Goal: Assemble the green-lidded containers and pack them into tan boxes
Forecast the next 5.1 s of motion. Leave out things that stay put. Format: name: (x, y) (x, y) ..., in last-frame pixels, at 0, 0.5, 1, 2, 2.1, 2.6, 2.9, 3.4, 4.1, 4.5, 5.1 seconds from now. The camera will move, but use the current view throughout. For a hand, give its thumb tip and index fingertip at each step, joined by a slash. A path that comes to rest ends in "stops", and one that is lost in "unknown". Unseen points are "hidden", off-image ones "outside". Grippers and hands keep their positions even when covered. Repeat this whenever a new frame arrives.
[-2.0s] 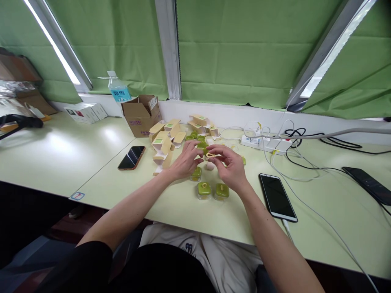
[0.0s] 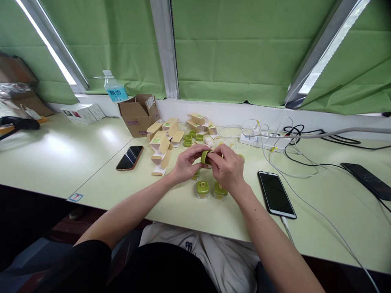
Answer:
green square lid: (206, 157) (203, 152) (203, 151) (204, 153) (204, 151) (196, 145) (197, 146) (198, 146) (203, 153) (204, 154) (206, 156)
pale pink egg-shaped sponge: (207, 165) (207, 165) (207, 165) (207, 165) (207, 165) (207, 165) (207, 165) (211, 153) stops
left hand: (209, 167)/(209, 149) (206, 161)/(205, 145) (207, 161)/(205, 144) (207, 164)/(206, 146) (206, 162)/(204, 144) (201, 153)/(194, 137) (202, 153)/(196, 139) (202, 153)/(197, 139) (204, 159)/(207, 144) (204, 160)/(207, 146) (205, 160)/(208, 150)
right hand: (213, 154)/(207, 159) (213, 157)/(203, 154) (209, 157)/(201, 154) (206, 162)/(203, 166) (210, 159)/(203, 160) (215, 161)/(211, 159) (211, 164)/(208, 162) (209, 155)/(210, 150) (207, 153)/(208, 151) stops

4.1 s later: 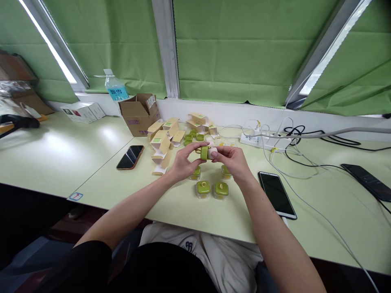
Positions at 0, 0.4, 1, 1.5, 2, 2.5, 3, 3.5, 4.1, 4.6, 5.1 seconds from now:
green square lid: (204, 153) (204, 154) (207, 156) (205, 151) (198, 145) (202, 149) (203, 149) (201, 150) (201, 153) (203, 154) (205, 155)
pale pink egg-shaped sponge: (213, 153) (213, 154) (215, 154) (213, 150) (202, 148) (206, 153) (207, 152) (206, 152) (208, 153) (209, 153) (212, 155)
left hand: (205, 159)/(208, 144) (205, 160)/(208, 146) (206, 160)/(209, 149) (209, 158)/(208, 143) (205, 151)/(204, 136) (203, 151)/(211, 144) (203, 150)/(211, 147) (204, 154)/(210, 146) (206, 158)/(204, 147) (206, 158)/(206, 146) (206, 161)/(209, 148)
right hand: (208, 153)/(209, 151) (209, 153)/(208, 151) (210, 151)/(210, 149) (208, 148)/(210, 144) (206, 157)/(205, 146) (207, 156)/(202, 146) (208, 155)/(204, 141) (208, 154)/(200, 144) (208, 149)/(209, 147) (204, 152)/(204, 153) (207, 155)/(210, 164)

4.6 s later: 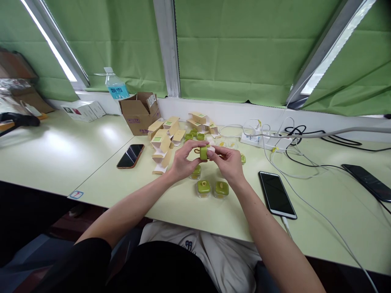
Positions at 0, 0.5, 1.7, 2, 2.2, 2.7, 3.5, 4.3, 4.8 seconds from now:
green square lid: (203, 153) (205, 155) (203, 151) (198, 145) (197, 145) (197, 144) (198, 145) (200, 148) (202, 151)
pale pink egg-shaped sponge: (210, 152) (212, 154) (209, 151) (204, 145) (204, 145) (203, 144) (204, 145) (207, 148) (208, 150)
clear cup with yellow sticker: hidden hidden hidden (232, 152) (232, 151) (231, 150) (226, 145) (215, 149) (210, 151)
left hand: (206, 157)/(207, 145) (207, 160)/(210, 147) (205, 156)/(206, 142) (199, 151)/(200, 137) (199, 152)/(200, 136) (200, 152)/(199, 136) (202, 152)/(200, 136) (205, 155)/(205, 139) (207, 158)/(207, 141)
right hand: (204, 151)/(205, 152) (208, 154)/(210, 163) (220, 145)/(215, 147) (239, 149)/(232, 150) (226, 155)/(222, 160) (226, 149)/(227, 148) (217, 149)/(226, 140) (213, 154)/(213, 140) (209, 157)/(209, 143)

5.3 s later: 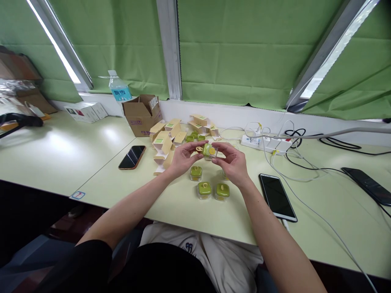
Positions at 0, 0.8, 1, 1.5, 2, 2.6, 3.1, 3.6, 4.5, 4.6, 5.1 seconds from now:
green square lid: (206, 150) (205, 149) (204, 150) (210, 161) (213, 166) stops
cream plastic ring pin: (200, 149) (199, 149) hidden hidden hidden (212, 163) stops
clear cup with yellow sticker: (211, 152) (209, 152) (209, 152) (210, 166) (213, 171) stops
green square lid: hidden hidden hidden (189, 144) (189, 144) (189, 144) (189, 144) (187, 140) (183, 133) (183, 133) (187, 133)
left hand: (206, 157)/(205, 145) (210, 155)/(207, 143) (211, 156)/(208, 145) (208, 168)/(214, 160) (210, 171)/(216, 164) (206, 151)/(207, 145) (179, 144)/(182, 143) (193, 146)/(194, 149) (185, 139)/(181, 130) (187, 138)/(180, 127) (192, 140)/(183, 128)
right hand: (210, 159)/(212, 146) (208, 158)/(211, 146) (215, 159)/(214, 144) (236, 163)/(231, 156) (236, 159)/(232, 156) (235, 158)/(231, 156) (233, 157)/(229, 156) (230, 156)/(228, 156) (200, 152)/(197, 149) stops

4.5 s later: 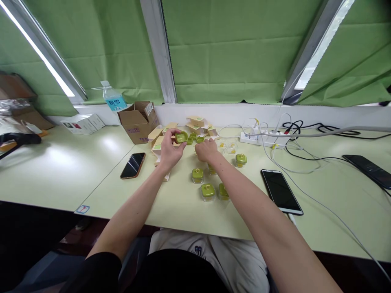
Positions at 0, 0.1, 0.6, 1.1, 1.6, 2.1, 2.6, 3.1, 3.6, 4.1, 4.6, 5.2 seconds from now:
green square lid: (181, 138) (181, 137) (185, 137) (186, 138) (198, 146) (204, 150) (208, 154) (208, 155) (208, 154) (209, 156) (206, 153) (206, 152)
cream plastic ring pin: hidden hidden hidden (202, 143) (221, 147) (214, 151) (211, 154) hidden hidden hidden hidden hidden
left hand: (184, 142)/(179, 134) (185, 142)/(177, 131) (191, 143)/(181, 132) (189, 142)/(186, 132) (195, 146)/(200, 139) (201, 152)/(205, 143) (206, 157)/(209, 146) (207, 161)/(209, 148) (206, 160)/(209, 148) (207, 160)/(210, 150) (201, 156)/(206, 146) (201, 156)/(205, 146)
right hand: (200, 153)/(197, 151) (200, 154)/(197, 151) (201, 156)/(197, 153) (208, 147)/(202, 146) (222, 149)/(220, 145) (218, 150)/(211, 148) (213, 153)/(208, 154) (214, 154)/(208, 155) (213, 154)/(209, 156) (214, 155)/(209, 159) (210, 161)/(203, 156) (209, 158)/(201, 156)

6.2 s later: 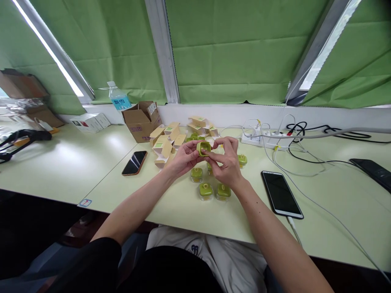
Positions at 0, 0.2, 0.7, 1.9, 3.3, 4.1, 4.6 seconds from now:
green square lid: (204, 148) (203, 149) (196, 141) (198, 142) (207, 151) (207, 150) (205, 147)
pale pink egg-shaped sponge: hidden hidden (209, 157) (213, 148) (214, 151) (213, 149) (211, 148)
left hand: (199, 152)/(204, 144) (198, 152)/(203, 143) (195, 145)/(193, 135) (196, 144)/(195, 135) (209, 156)/(210, 144) (209, 155)/(207, 144) (212, 158)/(208, 137)
right hand: (207, 155)/(198, 153) (207, 155)/(197, 151) (227, 142)/(220, 136) (214, 148)/(208, 143) (207, 149)/(208, 148) (208, 147)/(208, 145) (207, 145)/(207, 143)

